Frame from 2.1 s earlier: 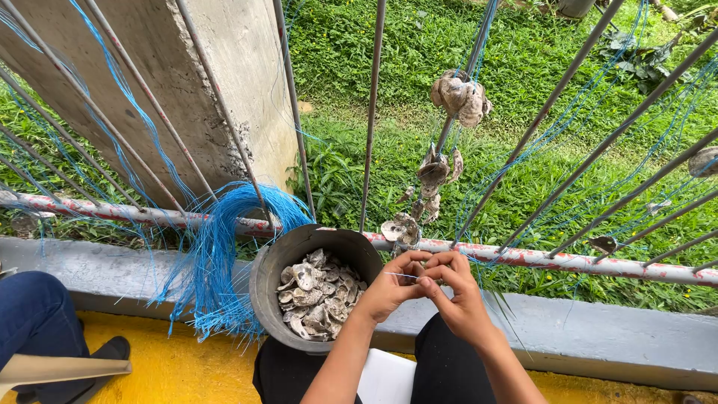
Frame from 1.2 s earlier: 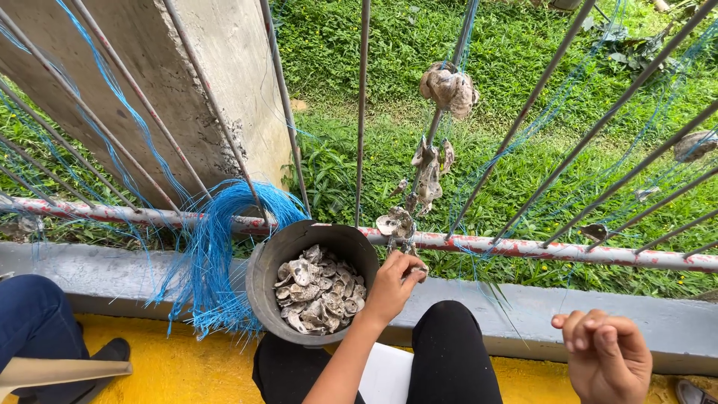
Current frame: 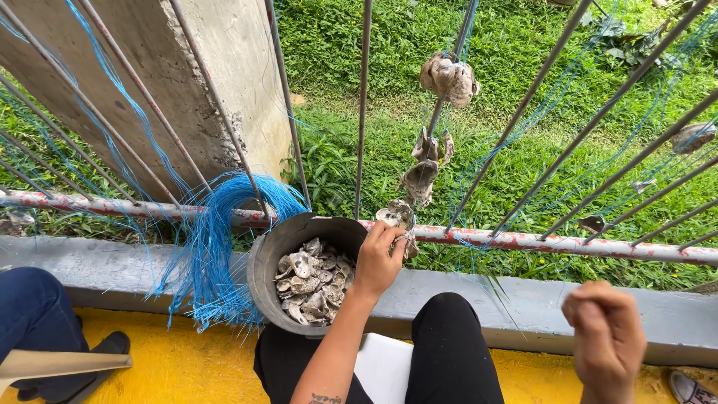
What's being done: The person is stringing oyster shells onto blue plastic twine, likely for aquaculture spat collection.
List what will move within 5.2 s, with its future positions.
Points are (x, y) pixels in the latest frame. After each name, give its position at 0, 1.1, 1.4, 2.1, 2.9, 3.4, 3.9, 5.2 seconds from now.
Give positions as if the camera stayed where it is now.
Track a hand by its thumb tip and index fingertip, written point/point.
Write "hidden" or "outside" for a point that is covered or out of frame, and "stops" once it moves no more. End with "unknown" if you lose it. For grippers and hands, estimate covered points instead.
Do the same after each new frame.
blue twine strand threaded with shells: (538, 297) (413, 224) (407, 235) (394, 338) (410, 279) (439, 277) (443, 286) (452, 290)
left hand: (404, 240)/(402, 231) (408, 250)/(405, 242) (408, 250)/(405, 243) (409, 247)/(408, 241) (379, 236)/(367, 209) (311, 269)/(300, 251) (341, 266)/(342, 253) (356, 290)/(359, 280)
right hand: (586, 305)/(582, 298) (432, 235)/(420, 219) (426, 245)/(409, 241) (377, 391)/(381, 402) (409, 306)/(404, 310) (423, 305)/(417, 307) (434, 310)/(427, 313) (440, 311)/(434, 312)

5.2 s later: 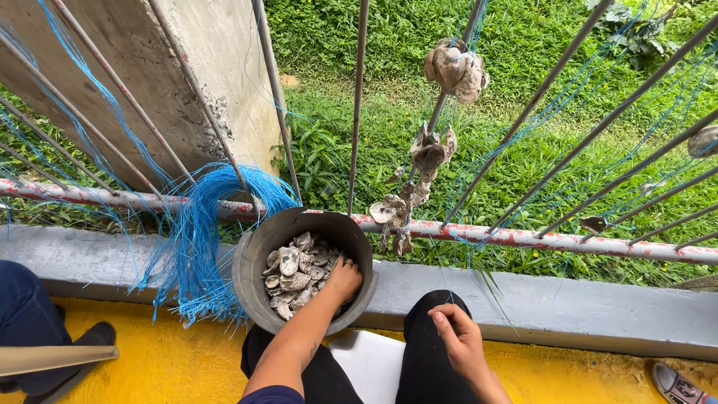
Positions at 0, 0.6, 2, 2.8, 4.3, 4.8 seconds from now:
small pale oyster shell fragment: hidden hidden (339, 222) (382, 252) (409, 292) (399, 290)
blue twine strand threaded with shells: (450, 296) (452, 297) (436, 253) (404, 235) (418, 317) (423, 309)
left hand: (350, 288)/(353, 277) (346, 288)/(346, 270) (360, 216)/(353, 209) (382, 232)/(383, 221) (419, 289)/(410, 281) (407, 288)/(396, 286)
right hand: (436, 317)/(430, 318) (439, 316)/(433, 316) (440, 263)/(435, 259) (406, 246)/(407, 240) (406, 358)/(413, 356) (441, 313)/(444, 312)

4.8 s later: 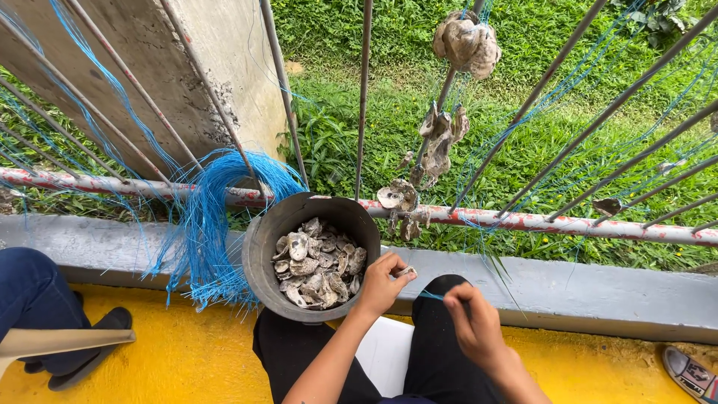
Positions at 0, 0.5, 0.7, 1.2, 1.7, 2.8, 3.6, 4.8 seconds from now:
small pale oyster shell fragment: (406, 273) (396, 269) (397, 268) (399, 278) (419, 288) (424, 260) stops
broad cupped oyster shell: hidden hidden hidden hidden hidden hidden (353, 205) (394, 222)
blue twine strand threaded with shells: (431, 295) (412, 255) (413, 263) (409, 275) (420, 319) (426, 300) (437, 247) (416, 226)
left hand: (415, 275)/(403, 273) (413, 279)/(402, 277) (413, 278)/(401, 276) (412, 283)/(400, 281) (430, 291)/(418, 290) (302, 244)/(292, 233) (345, 205)/(339, 198) (383, 224)/(384, 219)
right hand: (449, 299)/(452, 297) (424, 260)/(411, 246) (426, 267)/(422, 258) (422, 282)/(408, 265) (390, 380)/(391, 375) (416, 327)/(409, 326) (439, 255)/(437, 248) (419, 238)/(419, 234)

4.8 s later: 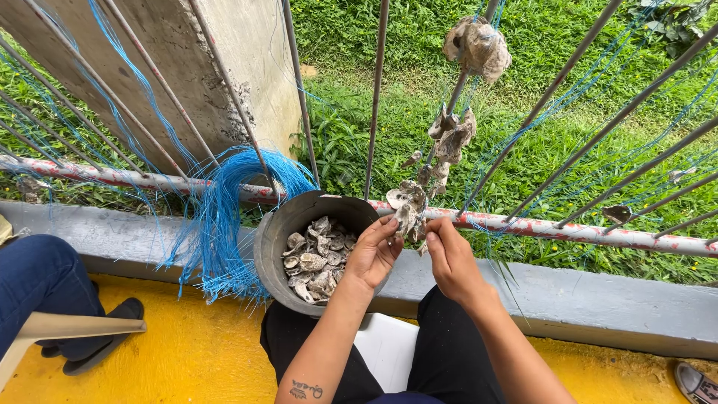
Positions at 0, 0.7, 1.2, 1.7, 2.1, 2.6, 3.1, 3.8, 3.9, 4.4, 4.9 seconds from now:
broad cupped oyster shell: (404, 221) (416, 233) (411, 246) (409, 276) (401, 306) (422, 266) (468, 230) (474, 184) (488, 192) (475, 203) hidden
blue twine strand threaded with shells: (425, 224) (430, 226) (416, 257) (402, 251) (436, 284) (446, 247) (460, 202) (487, 165) (487, 164) (490, 156) (484, 148)
left hand: (393, 222)/(394, 218) (403, 233)/(401, 227) (403, 244)/(400, 238) (385, 233)/(388, 237) (436, 284)/(452, 280) (447, 250)/(444, 249) (454, 188)/(456, 193) (478, 158)/(482, 159) (486, 174)/(489, 164) (487, 168)/(483, 162) (481, 159)/(484, 148)
right hand: (428, 235)/(428, 232) (415, 251)/(434, 210) (410, 267)/(415, 253) (418, 299)/(423, 292) (412, 332)/(412, 324) (427, 289)/(426, 281) (471, 219)/(470, 212) (496, 173)/(497, 164) (498, 168)/(501, 159) (497, 154)/(497, 148) (491, 144)/(483, 142)

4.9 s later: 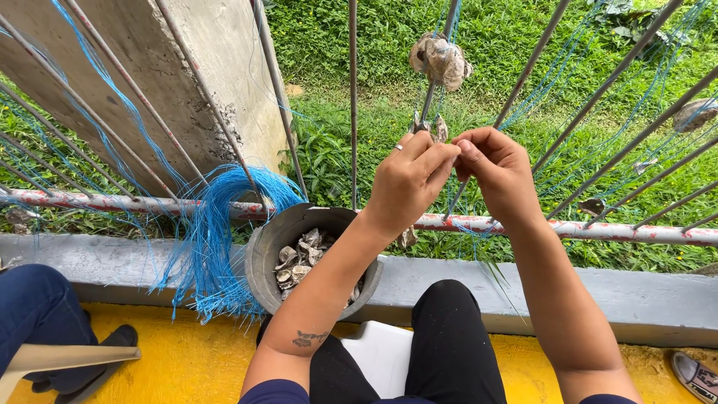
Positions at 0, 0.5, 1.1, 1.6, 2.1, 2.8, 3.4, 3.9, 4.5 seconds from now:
broad cupped oyster shell: hidden hidden (435, 192) (437, 186) (429, 199) (438, 207) (434, 199) (439, 197) (428, 202)
blue twine strand threaded with shells: (458, 149) (451, 165) (445, 160) (440, 169) (436, 177) (445, 173) (440, 177) (444, 173) (435, 183)
left hand: (454, 160)/(456, 149) (447, 167)/(445, 166) (437, 162)/(438, 158) (420, 166)/(414, 172) (417, 170)/(408, 177) (439, 183)/(439, 183) (437, 181)/(438, 182) (439, 179)/(438, 166) (432, 177)/(432, 182)
right hand: (465, 145)/(457, 144) (454, 165)/(466, 149) (450, 162)/(451, 157) (462, 163)/(463, 163) (453, 183)/(455, 176) (451, 174)/(451, 169) (447, 182)/(447, 169) (450, 183)/(449, 176) (438, 191)/(445, 184)

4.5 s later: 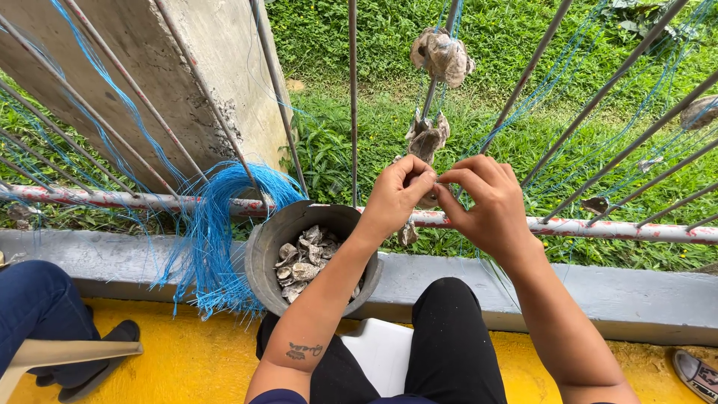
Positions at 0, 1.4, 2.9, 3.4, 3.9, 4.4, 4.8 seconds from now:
broad cupped oyster shell: (429, 200) hidden (398, 204) stops
blue twine strand threaded with shells: (435, 181) (413, 220) hidden hidden hidden hidden hidden
bare blue twine strand: hidden hidden hidden hidden hidden (470, 38) (491, 132)
left hand: (432, 175)/(432, 180) (414, 210)/(411, 211) (343, 285)/(332, 264) (344, 286)/(335, 266) (344, 286)/(336, 268) stops
right hand: (438, 189)/(445, 182) (412, 227)/(414, 220) (448, 83)/(452, 82) unknown

